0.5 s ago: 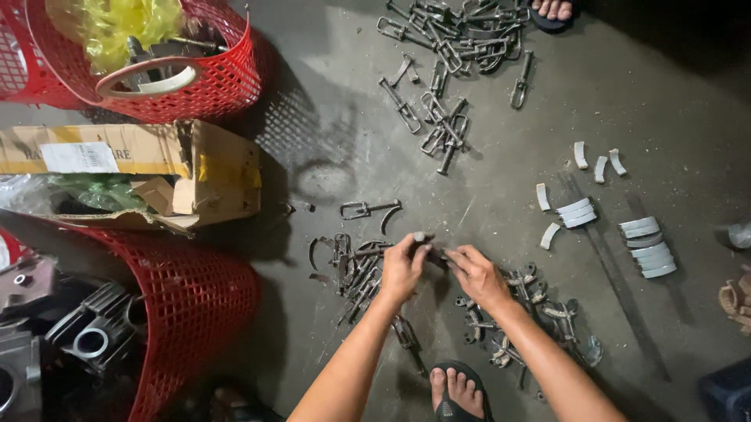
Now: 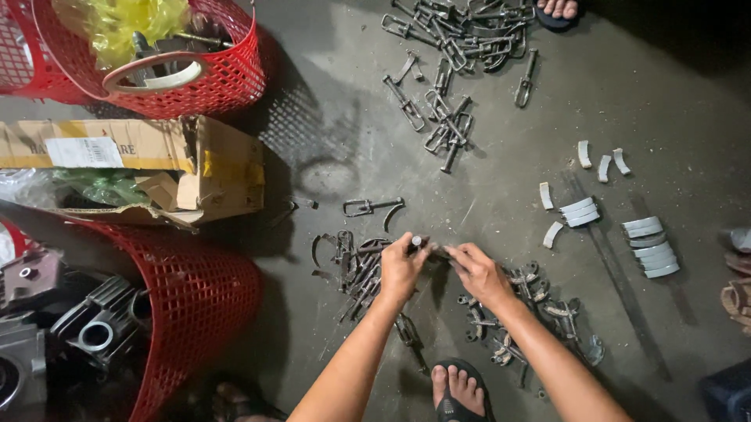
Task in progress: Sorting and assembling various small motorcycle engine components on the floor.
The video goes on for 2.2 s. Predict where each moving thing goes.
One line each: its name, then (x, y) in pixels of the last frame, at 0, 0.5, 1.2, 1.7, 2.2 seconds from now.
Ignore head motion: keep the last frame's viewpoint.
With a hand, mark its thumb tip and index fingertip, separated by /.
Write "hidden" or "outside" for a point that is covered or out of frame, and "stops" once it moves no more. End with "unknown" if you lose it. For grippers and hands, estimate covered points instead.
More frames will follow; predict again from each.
left hand: (428, 247)/(421, 242) (424, 244)/(424, 232) (421, 260)/(423, 220) (434, 256)/(399, 218) (436, 256)/(405, 232)
right hand: (457, 264)/(449, 248) (446, 263)/(441, 246) (444, 260)/(440, 239) (438, 259)/(435, 243) (448, 261)/(450, 249)

